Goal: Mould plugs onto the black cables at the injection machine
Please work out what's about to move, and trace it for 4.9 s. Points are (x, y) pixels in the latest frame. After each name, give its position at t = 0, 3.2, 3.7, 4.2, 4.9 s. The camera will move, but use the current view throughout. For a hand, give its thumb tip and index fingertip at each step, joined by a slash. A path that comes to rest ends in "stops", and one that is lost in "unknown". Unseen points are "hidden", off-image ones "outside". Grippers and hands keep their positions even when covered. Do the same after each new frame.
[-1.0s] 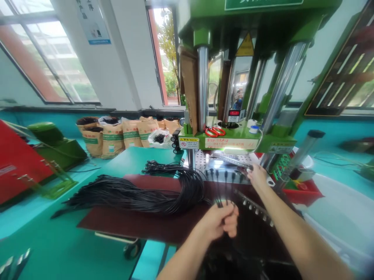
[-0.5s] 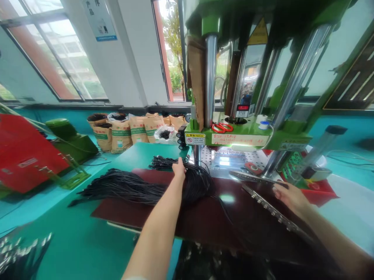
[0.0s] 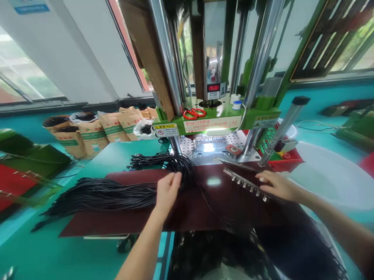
metal jig bar loaded with cables: (245, 184) (212, 138) stops
right hand: (263, 185)/(254, 176) (221, 140)/(220, 140) (218, 140)/(216, 141) (214, 140)/(213, 141) (216, 138)/(213, 138)

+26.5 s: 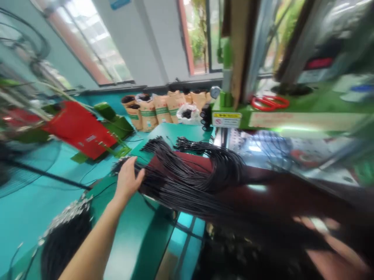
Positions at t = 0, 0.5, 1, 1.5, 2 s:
thick bundle of black cables with metal connectors: (207, 206) (248, 216) (276, 227) (285, 227) (251, 206)
left hand: (147, 174)/(143, 159) (214, 225)/(223, 219) (231, 210)/(239, 200) (240, 219)/(242, 199) (247, 190)/(235, 190)

